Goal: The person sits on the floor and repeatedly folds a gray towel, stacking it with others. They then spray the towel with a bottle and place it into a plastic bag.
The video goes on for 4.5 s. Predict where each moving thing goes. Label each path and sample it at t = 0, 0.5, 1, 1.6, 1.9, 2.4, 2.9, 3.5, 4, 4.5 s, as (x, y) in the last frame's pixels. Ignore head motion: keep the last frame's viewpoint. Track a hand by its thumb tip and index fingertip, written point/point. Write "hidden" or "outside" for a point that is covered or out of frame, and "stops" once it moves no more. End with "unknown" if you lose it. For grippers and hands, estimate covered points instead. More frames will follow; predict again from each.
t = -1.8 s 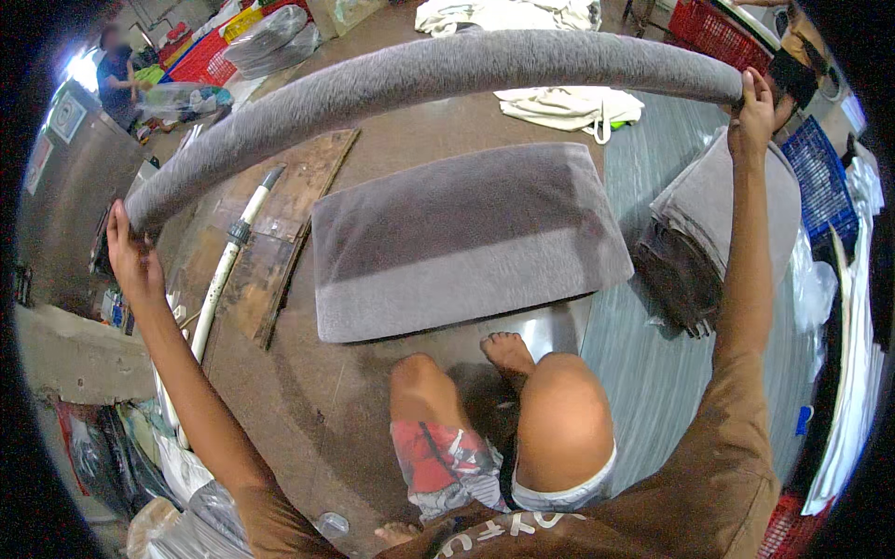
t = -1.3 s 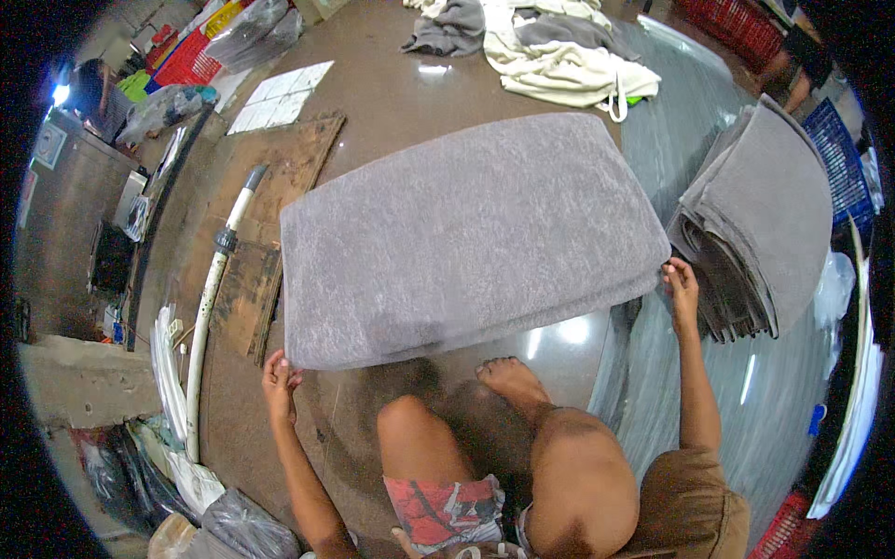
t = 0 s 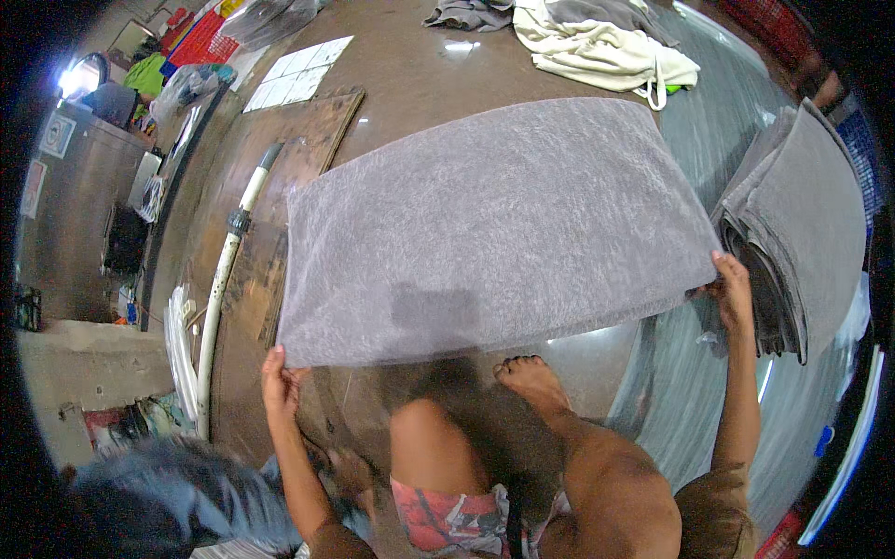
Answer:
gray towel: (496, 235) (473, 327) (392, 91) (494, 244) (505, 247) (470, 232) (459, 232) (451, 223) (405, 350) (405, 350)
left hand: (278, 348)/(288, 347) (170, 310)/(183, 300) (85, 289)/(94, 264) (287, 338)/(297, 336) (305, 354)/(312, 351) (282, 228)/(286, 233) (304, 216)/(292, 220) (371, 185)/(341, 177) (358, 230)/(328, 210) (340, 308)/(318, 285)
right hand: (717, 254)/(709, 260) (832, 233)/(827, 213) (834, 156)/(844, 139) (710, 246)/(706, 244) (706, 267)/(702, 265) (668, 126)/(672, 132) (660, 131)/(672, 133) (638, 130)/(658, 126) (658, 232)/(669, 200) (505, 289)/(492, 240)

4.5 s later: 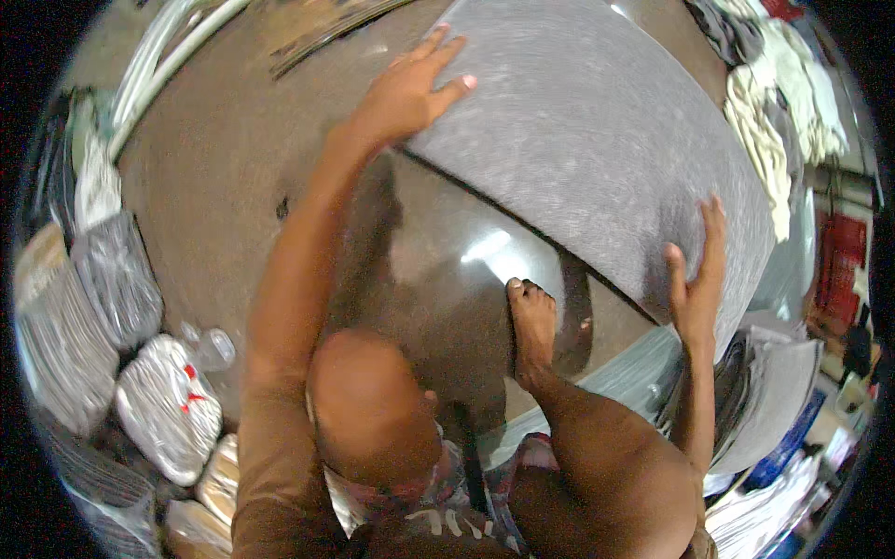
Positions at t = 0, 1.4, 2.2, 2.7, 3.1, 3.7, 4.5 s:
left hand: (469, 85)/(458, 41) (568, 188)/(530, 174) (508, 151)/(492, 132) (497, 144)/(483, 140) (496, 135)/(492, 122) (520, 10)/outside (410, 125)/(407, 60)
right hand: (676, 245)/(707, 205) (471, 183)/(458, 170) (493, 153)/(506, 133) (471, 158)/(486, 132) (482, 159)/(490, 133) (727, 149)/(757, 94) (719, 457)/(710, 464)

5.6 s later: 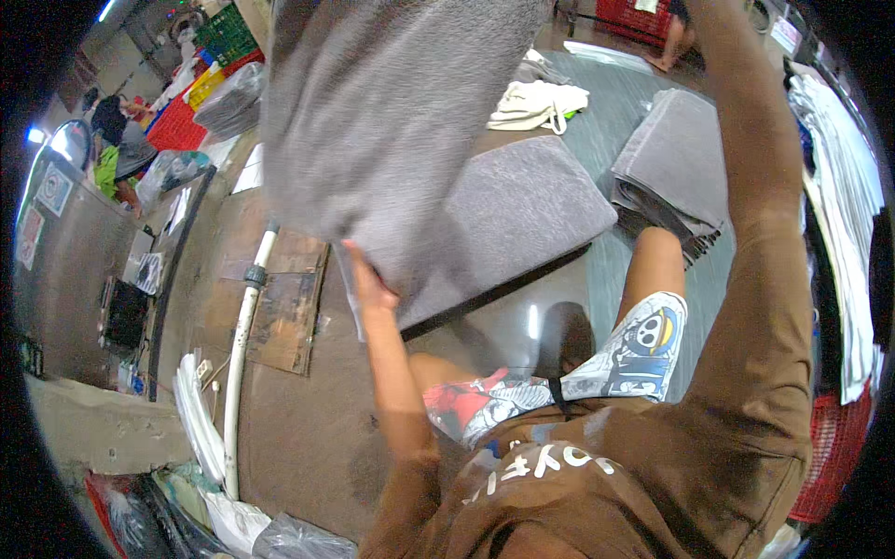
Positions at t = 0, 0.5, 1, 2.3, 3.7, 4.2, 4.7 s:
gray towel: (385, 119) (492, 234) (481, 243) (467, 85) (484, 243) (479, 252) (463, 182)
left hand: (349, 241)/(363, 235) (364, 313)/(359, 313) (339, 336)/(336, 337) (132, 248)/(126, 233) (286, 327)/(294, 322) (185, 252)/(200, 251) (267, 317)/(273, 302)

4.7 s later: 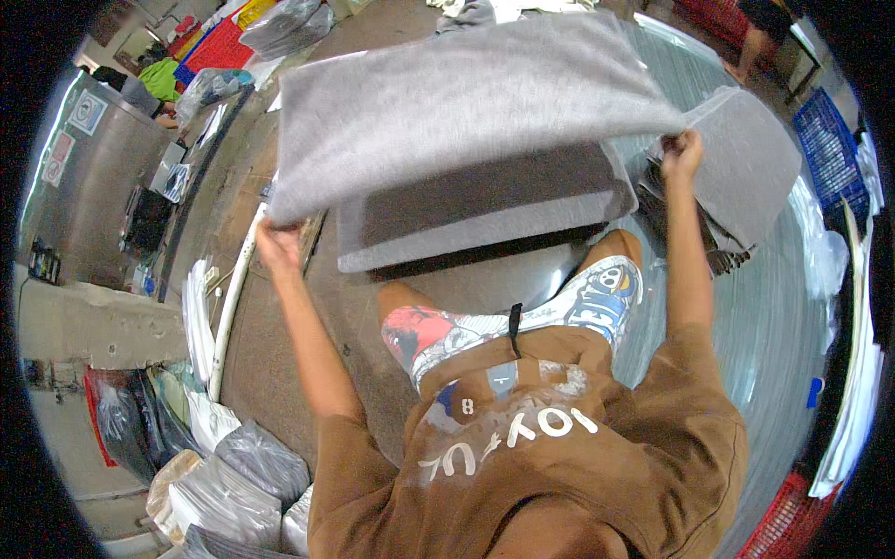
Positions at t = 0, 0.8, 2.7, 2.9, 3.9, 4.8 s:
gray towel: (461, 109) (485, 181) (495, 246) stops
gray towel: (738, 161) (738, 161) hidden (533, 95) (483, 219) (431, 105)
left hand: (263, 216)/(273, 203) (331, 264)/(337, 262) (513, 210)/(524, 212) (414, 183)/(455, 183) (370, 305)/(364, 307) (139, 233)/(144, 213)
right hand: (693, 127)/(686, 128) (629, 191)/(629, 198) unknown

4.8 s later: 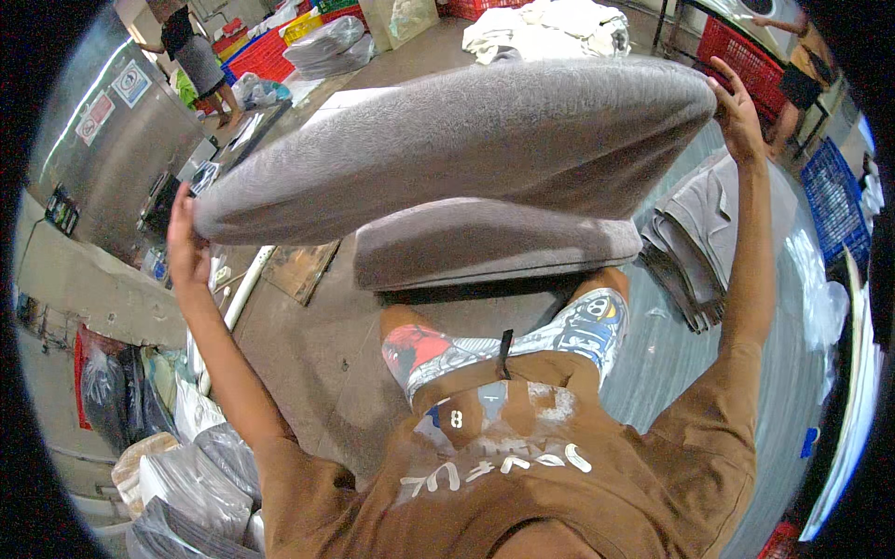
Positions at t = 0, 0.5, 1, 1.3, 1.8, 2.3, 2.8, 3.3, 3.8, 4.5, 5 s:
gray towel: (461, 140) (467, 206) (479, 163) (486, 224) (481, 60) (504, 218) (489, 225) (477, 234) (494, 225) (482, 226) (488, 211)
left hand: (185, 196)/(191, 182) (188, 159)/(200, 144) (149, 184)/(150, 154) (222, 139)/(219, 127) (222, 128)/(218, 114) (354, 276)/(351, 273) (360, 250)/(360, 248) (359, 228)/(362, 229) (341, 186)/(347, 184) (354, 274)/(351, 284) (351, 274)/(354, 279)
right hand: (712, 78)/(709, 60) (736, 98)/(726, 84) (813, 138)/(800, 109) (744, 107)/(749, 102) (738, 91)/(733, 83) (648, 250)/(651, 249) (638, 239)/(644, 234) (628, 197)/(631, 191) (635, 154)/(630, 153) (642, 251)/(642, 256) (644, 241)/(645, 251)

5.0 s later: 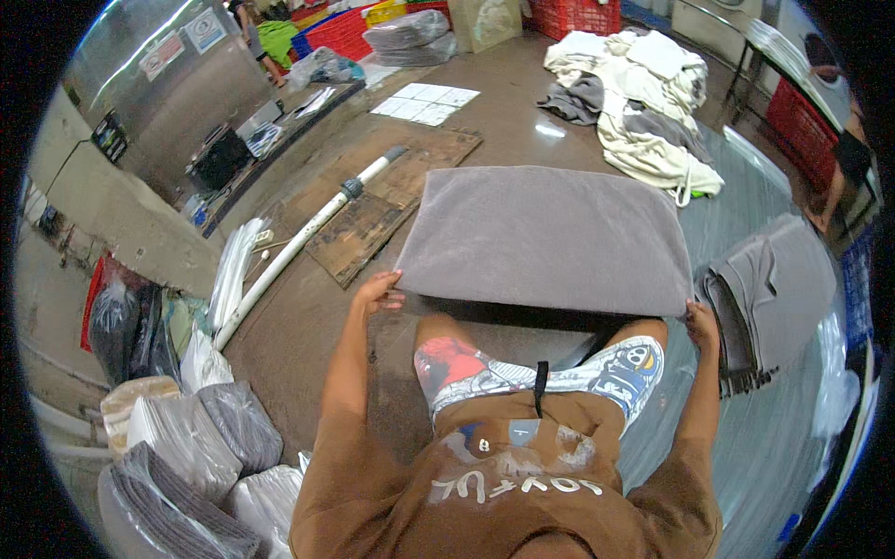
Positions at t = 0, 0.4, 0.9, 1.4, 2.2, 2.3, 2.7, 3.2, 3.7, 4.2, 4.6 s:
gray towel: (545, 238) (553, 221) (546, 235) (554, 167) (569, 235) (560, 242) (547, 237) stops
clear spray bottle with red trigger: (321, 465) (321, 465) (321, 465) (321, 465) (321, 465) (321, 465) (321, 465) (321, 465) (321, 465) (338, 428) (464, 345)
left hand: (400, 272)/(401, 277) (353, 203)/(363, 209) (309, 121)/(317, 124) (355, 198)/(363, 192) (411, 261)/(411, 262) (407, 264)/(402, 267) (513, 262)/(491, 234) (520, 262)/(496, 235) (353, 381)/(334, 373) (316, 428)/(315, 429) (446, 336)/(452, 325)
right hand: (689, 299)/(688, 309) (757, 254)/(750, 261) (791, 179)/(782, 181) (745, 243)/(736, 238) (694, 300)/(700, 303) (684, 298)/(695, 303) (637, 270)/(660, 252) unknown

